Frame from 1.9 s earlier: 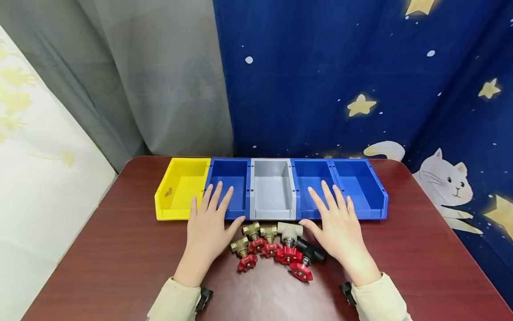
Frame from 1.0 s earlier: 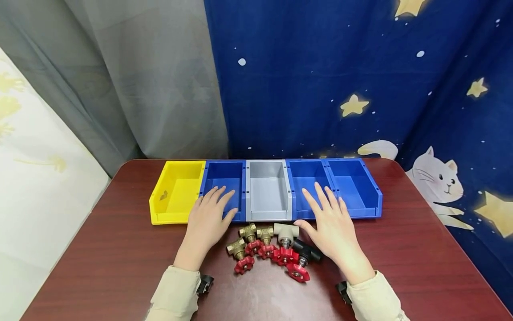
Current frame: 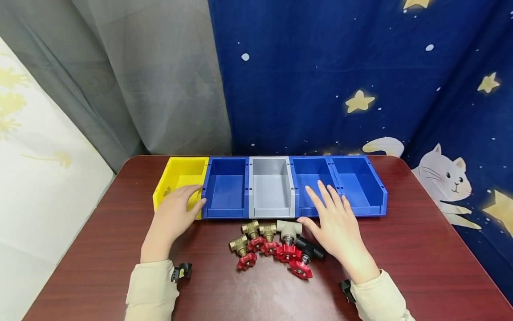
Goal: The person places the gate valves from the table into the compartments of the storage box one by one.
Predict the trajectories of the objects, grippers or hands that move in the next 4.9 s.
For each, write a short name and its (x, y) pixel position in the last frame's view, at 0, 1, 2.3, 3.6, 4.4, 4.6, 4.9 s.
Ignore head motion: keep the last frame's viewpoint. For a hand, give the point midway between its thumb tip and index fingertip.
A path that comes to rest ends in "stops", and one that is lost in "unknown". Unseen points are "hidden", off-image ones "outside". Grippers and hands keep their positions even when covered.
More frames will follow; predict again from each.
black gate valve with red handwheel: (306, 258) (306, 258) (306, 258) (302, 259) (317, 253) (325, 249) (338, 241)
left hand: (197, 194) (187, 206) (187, 211) stops

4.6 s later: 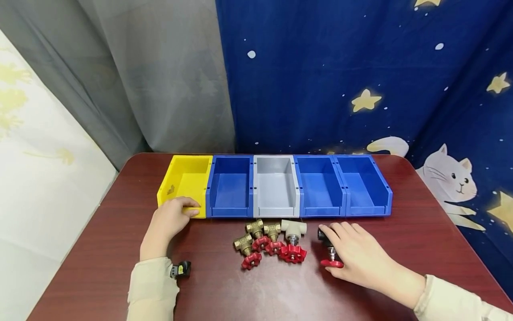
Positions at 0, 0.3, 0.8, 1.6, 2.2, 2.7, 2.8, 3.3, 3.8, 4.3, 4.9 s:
black gate valve with red handwheel: (331, 250) (345, 241) (360, 212) (372, 189) (363, 183) (356, 188) stops
right hand: (318, 248) (331, 239) (345, 210) (361, 190) (353, 183) (347, 187) (347, 187) (344, 188) (344, 187) (344, 187) (351, 190)

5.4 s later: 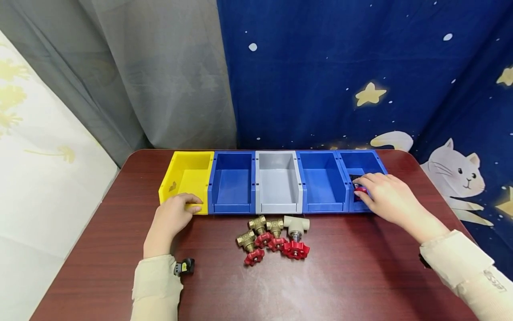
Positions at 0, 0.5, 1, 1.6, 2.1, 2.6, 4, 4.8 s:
right hand: (351, 188) (336, 201) (321, 214) (299, 233) (290, 236) (284, 238) (284, 240) (290, 245)

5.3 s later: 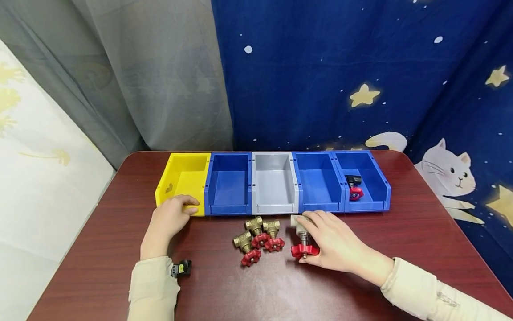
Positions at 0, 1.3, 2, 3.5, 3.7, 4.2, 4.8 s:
white gate valve with red handwheel: (304, 236) (322, 202) (324, 188) (311, 183) (310, 184) stops
right hand: (293, 239) (312, 205) (316, 190) (304, 185) stops

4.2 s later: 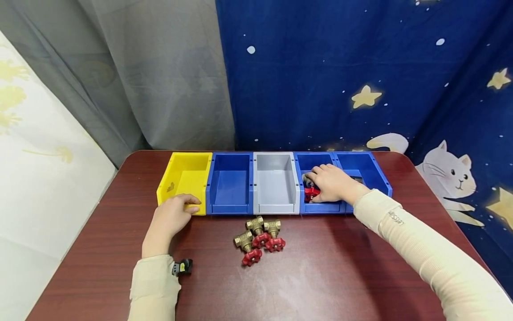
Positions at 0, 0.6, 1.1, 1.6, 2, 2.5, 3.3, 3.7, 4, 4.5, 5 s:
right hand: (304, 189) (305, 187) (305, 188) (307, 190) (308, 194) (306, 199) (281, 226) (273, 232) (270, 234) (264, 237) (264, 238)

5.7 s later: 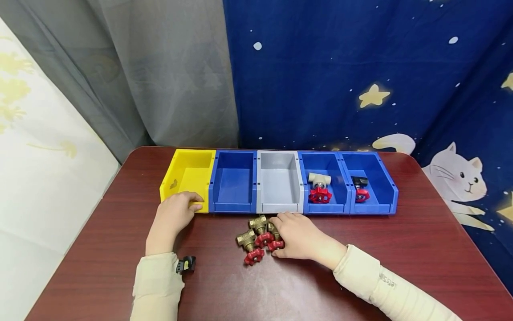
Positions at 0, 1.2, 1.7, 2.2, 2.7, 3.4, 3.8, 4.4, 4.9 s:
brass gate valve with red handwheel: (276, 235) (282, 233) (284, 224) (286, 206) (287, 192) (282, 182) (278, 182) (276, 185) (274, 186)
right hand: (268, 237) (272, 234) (275, 225) (276, 208) (278, 193) (275, 185) (271, 184) (271, 189) (269, 191)

